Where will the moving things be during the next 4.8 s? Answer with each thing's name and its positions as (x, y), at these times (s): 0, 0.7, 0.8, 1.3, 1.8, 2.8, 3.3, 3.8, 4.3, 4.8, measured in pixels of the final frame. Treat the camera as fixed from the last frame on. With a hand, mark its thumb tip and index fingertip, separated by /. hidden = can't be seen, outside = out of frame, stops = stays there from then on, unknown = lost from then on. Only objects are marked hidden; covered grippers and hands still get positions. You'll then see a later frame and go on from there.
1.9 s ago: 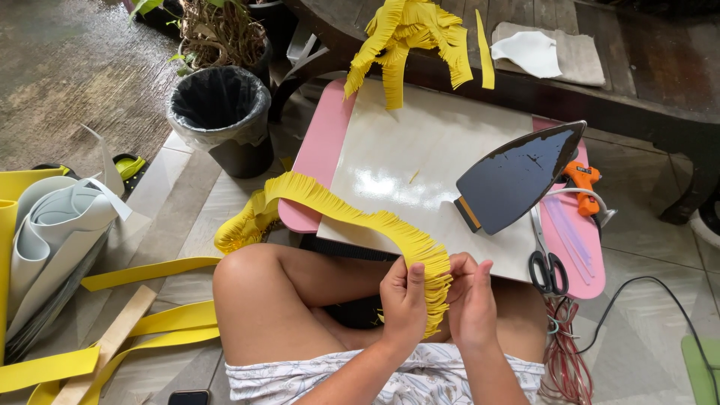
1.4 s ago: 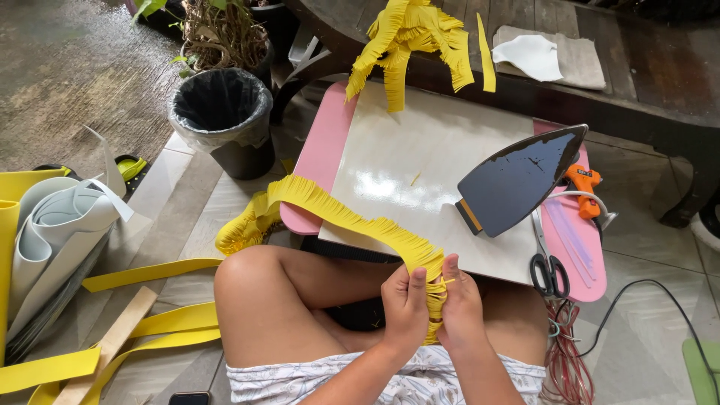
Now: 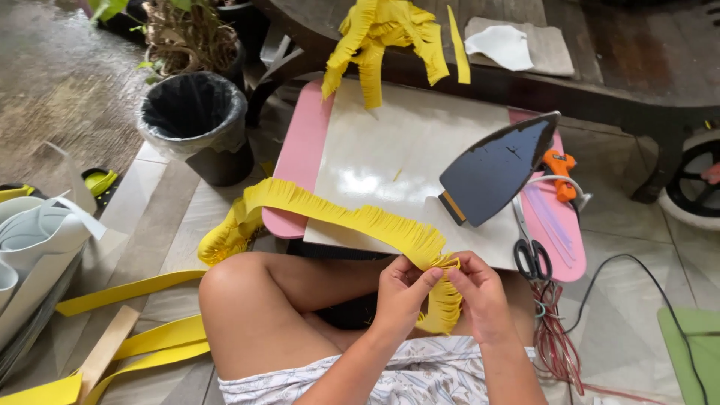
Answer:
long yellow fringed foam strip: (343, 217) (342, 216) (340, 215) (338, 220) (326, 205) (327, 206) (329, 204) (343, 210) (356, 214) (364, 212)
left hand: (438, 274)/(436, 261) (414, 260)/(421, 255) (402, 264)/(419, 267) (389, 262)/(411, 273) (362, 270)/(392, 259) (366, 268)/(399, 265) (401, 253)/(404, 237) (433, 278)/(426, 255) (444, 274)/(441, 256) (446, 268)/(443, 252)
right hand: (450, 274)/(447, 265) (450, 258)/(436, 268) (449, 256)/(434, 270) (445, 249)/(428, 277) (406, 272)/(410, 286) (414, 273)/(406, 292) (492, 251)/(448, 249) (483, 268)/(478, 258) (447, 270)/(460, 255) (474, 262)/(481, 257)

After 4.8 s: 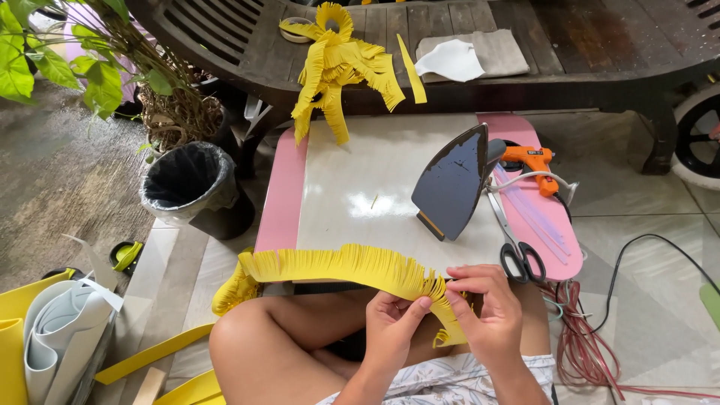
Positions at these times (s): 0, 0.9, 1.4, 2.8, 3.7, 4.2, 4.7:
long yellow fringed foam strip: (332, 264) (331, 269) (346, 252) (340, 183) (359, 183) (359, 197) (357, 205)
left hand: (425, 304)/(421, 288) (421, 305)/(419, 294) (343, 272)/(346, 270) (312, 186)/(315, 189) (382, 195)/(378, 187) (401, 206)/(391, 195) (397, 204)/(393, 200)
right hand: (446, 296)/(450, 290) (423, 315)/(430, 303) (460, 305)/(460, 299) (435, 283)/(435, 277) (442, 248)/(440, 238) (456, 250)/(451, 238) (450, 246)/(447, 236)

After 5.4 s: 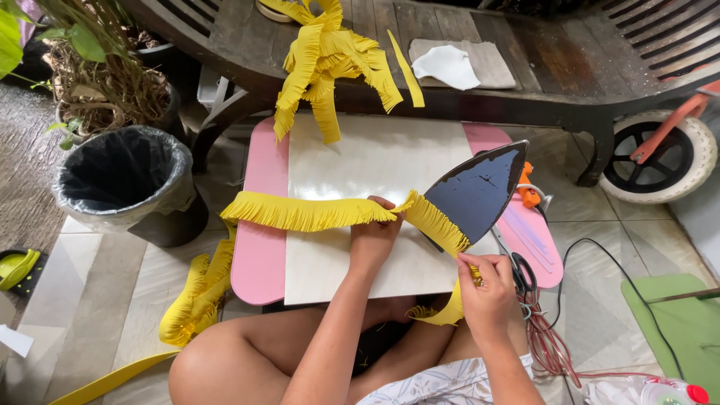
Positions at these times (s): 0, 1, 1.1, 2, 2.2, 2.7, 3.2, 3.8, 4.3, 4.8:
black-handled scissors: (506, 250) (506, 250) (506, 250) (509, 259) (533, 264) (524, 276) (462, 275) (465, 264) stops
right hand: (460, 264)/(462, 256) (520, 251)/(522, 256) (524, 258)/(531, 255) (519, 282)/(521, 259) (543, 292)/(540, 269) (543, 313)/(534, 297) (488, 300)/(495, 302) (494, 286)/(499, 291) (498, 280)/(503, 286) (491, 284)/(497, 289)

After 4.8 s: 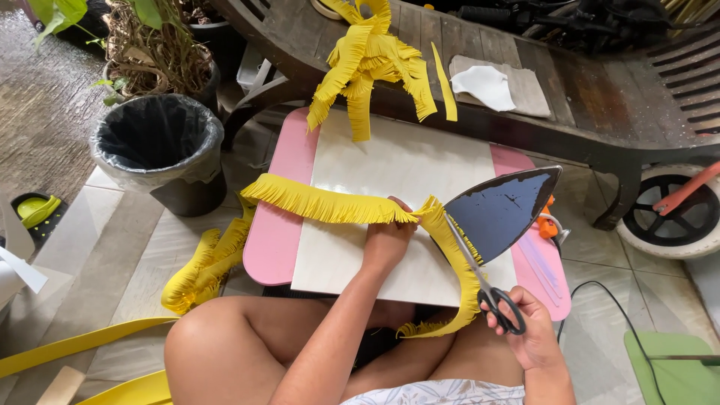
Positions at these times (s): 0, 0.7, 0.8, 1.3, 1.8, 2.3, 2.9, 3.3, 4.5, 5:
black-handled scissors: (480, 278) (475, 277) (478, 275) (483, 277) (470, 289) (477, 288) (489, 286) (488, 288) (489, 284) (475, 287)
right hand: (503, 303)/(509, 309) (501, 298)/(506, 306) (503, 297)/(508, 305) (506, 300)/(511, 307) (495, 315)/(502, 320) (500, 312)/(506, 319) (513, 308)/(518, 316) (513, 310)/(519, 316) (512, 306)/(517, 312) (494, 312)/(499, 316)

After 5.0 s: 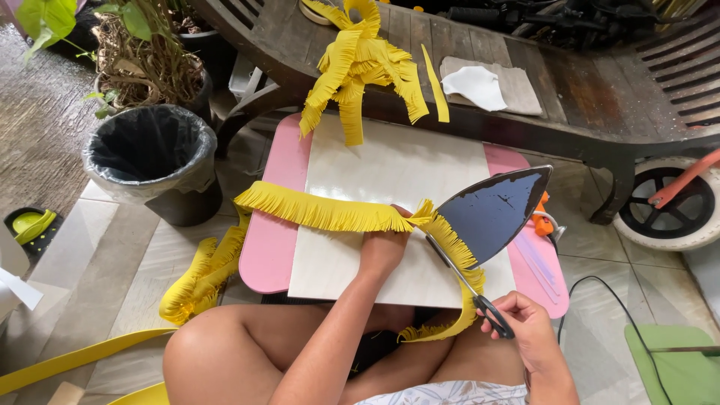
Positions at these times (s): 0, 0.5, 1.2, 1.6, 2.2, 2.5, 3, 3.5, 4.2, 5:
black-handled scissors: (471, 288) (472, 290) (487, 284) (489, 281) (478, 280) (484, 278) (483, 285) (477, 295) (477, 301) (491, 289)
right hand: (491, 312)/(497, 316) (492, 314)/(497, 318) (510, 305)/(515, 312) (517, 298)/(506, 299) (502, 300)/(507, 307) (504, 298)/(509, 305) (504, 304)/(503, 307) (497, 314)/(502, 319) (493, 318)/(498, 321) (514, 310)/(516, 317)

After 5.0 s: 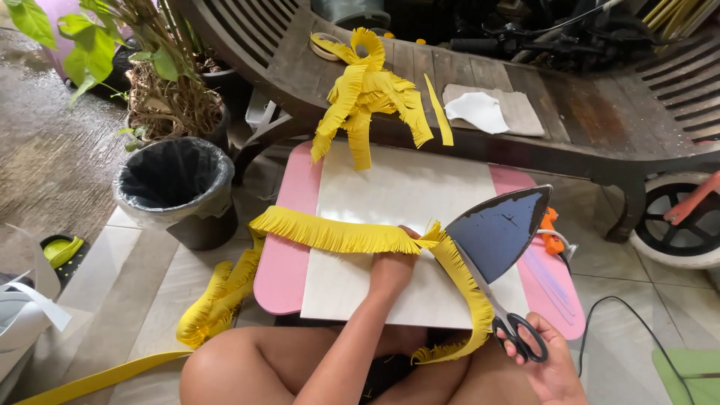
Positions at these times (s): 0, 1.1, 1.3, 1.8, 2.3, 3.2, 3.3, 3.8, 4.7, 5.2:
long yellow fringed foam strip: (379, 239) (383, 240) (385, 239) (389, 238) (374, 242) (431, 301) (426, 308) (412, 316) (394, 325) (393, 318)
black-handled scissors: (496, 307) (487, 314) (489, 314) (495, 311) (578, 302) (561, 313) (594, 324) stops
left hand: (414, 250)/(415, 241) (417, 249)/(418, 241) (419, 249)/(420, 242) (427, 255)/(423, 247) (408, 252)/(407, 241) (467, 297)/(473, 294) (466, 307)/(472, 310) (476, 328)/(473, 342) (431, 330)/(444, 330) (433, 323)/(446, 327)
right hand: (524, 329)/(526, 337) (509, 341)/(511, 340) (511, 341)/(514, 343) (518, 335)/(525, 342) (591, 337)/(581, 322) (553, 327)/(554, 326) (587, 331)/(543, 323) (527, 333)/(467, 320) (515, 313)/(475, 339) (490, 324)/(451, 343)

